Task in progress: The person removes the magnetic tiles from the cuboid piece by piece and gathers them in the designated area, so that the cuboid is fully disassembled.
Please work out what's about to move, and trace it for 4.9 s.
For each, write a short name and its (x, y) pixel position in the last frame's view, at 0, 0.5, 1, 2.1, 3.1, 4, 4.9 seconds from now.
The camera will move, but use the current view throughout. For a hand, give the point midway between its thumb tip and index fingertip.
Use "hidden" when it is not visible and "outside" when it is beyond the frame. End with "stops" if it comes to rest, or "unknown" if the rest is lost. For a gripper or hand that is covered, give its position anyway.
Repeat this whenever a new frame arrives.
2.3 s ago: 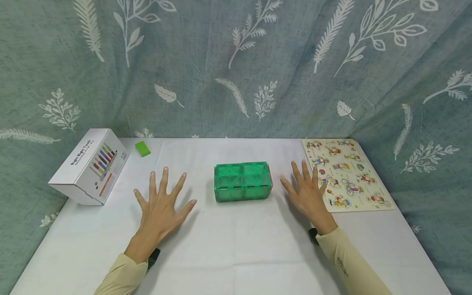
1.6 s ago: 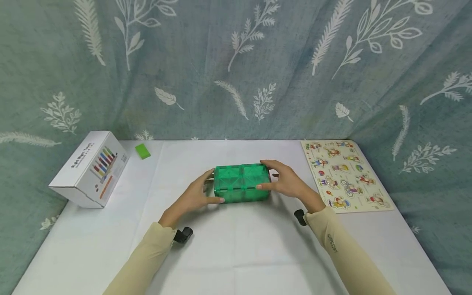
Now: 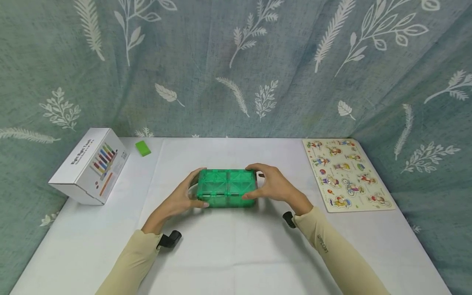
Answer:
green magnetic tile cuboid: (226, 188) (226, 188) (226, 188) (228, 190) (228, 191) (227, 192) (222, 200)
green square magnetic tile: (241, 182) (241, 181) (241, 182) (244, 187) (244, 182) (245, 163) (244, 156)
green square magnetic tile: (240, 202) (240, 201) (240, 202) (242, 205) (243, 205) (242, 205) (239, 213)
left hand: (199, 185) (199, 185) (199, 185) (201, 188) (202, 188) (201, 189) (196, 198)
right hand: (235, 183) (235, 183) (235, 182) (236, 187) (238, 182) (239, 167) (239, 158)

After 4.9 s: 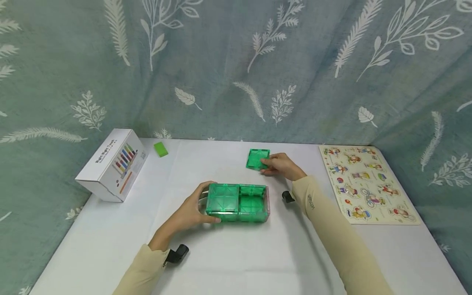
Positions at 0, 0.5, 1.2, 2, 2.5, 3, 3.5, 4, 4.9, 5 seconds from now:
pink square magnetic tile: (268, 202) (268, 203) (268, 202) (272, 201) hidden hidden hidden hidden (282, 204) (282, 204)
right hand: (253, 162) (251, 157) (252, 157) (259, 164) (252, 188) (253, 187) (255, 188) (258, 188) (269, 198) (270, 199)

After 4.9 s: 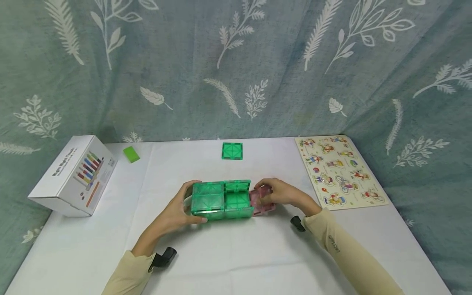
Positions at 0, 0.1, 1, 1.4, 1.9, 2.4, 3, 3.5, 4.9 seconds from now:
pink square magnetic tile: (262, 200) (262, 200) (266, 197) (271, 171) (260, 157) (257, 151) stops
right hand: (248, 195) (250, 196) (256, 192) (265, 169) (258, 156) (255, 156) (254, 156) (254, 155) (219, 183)

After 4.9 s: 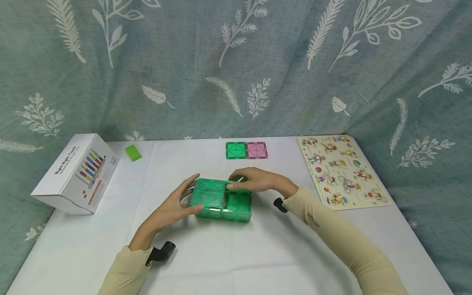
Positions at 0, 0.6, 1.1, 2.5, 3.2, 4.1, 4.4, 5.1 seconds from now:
green square magnetic tile: (238, 186) (236, 185) (236, 185) (237, 184) (245, 182) (264, 181) (273, 170) (285, 158)
right hand: (220, 183) (222, 191) (223, 192) (223, 191) (232, 187) (251, 175) (262, 164) (280, 155)

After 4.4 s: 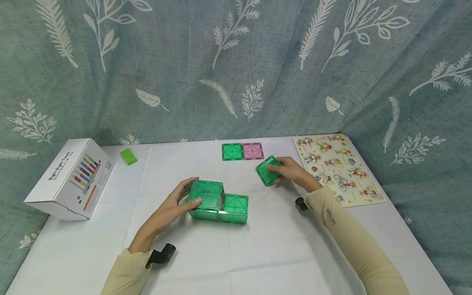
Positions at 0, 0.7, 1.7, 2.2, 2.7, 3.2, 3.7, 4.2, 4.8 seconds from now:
green square magnetic tile: (269, 170) (281, 158) (280, 150) stops
right hand: (258, 165) (276, 155) (276, 148) (275, 149) (274, 153) (274, 152) (275, 153) (262, 146) (215, 189)

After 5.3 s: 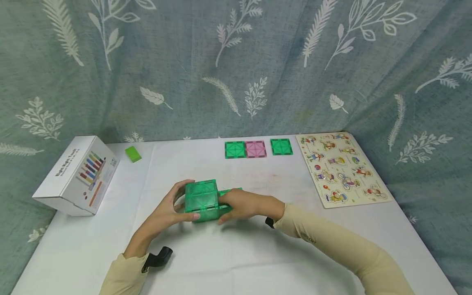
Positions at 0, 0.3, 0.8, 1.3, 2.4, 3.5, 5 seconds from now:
green magnetic tile cuboid: (209, 202) (208, 202) (208, 202) (207, 201) (202, 204) (203, 209) (203, 211)
green square magnetic tile: (225, 211) (223, 210) (224, 212) hidden (246, 185) (230, 170) (235, 171)
left hand: (189, 196) (187, 197) (187, 197) (186, 197) (179, 200) (180, 205) (180, 206)
right hand: (210, 217) (213, 217) (214, 218) (214, 219) (238, 188) (220, 169) (221, 174)

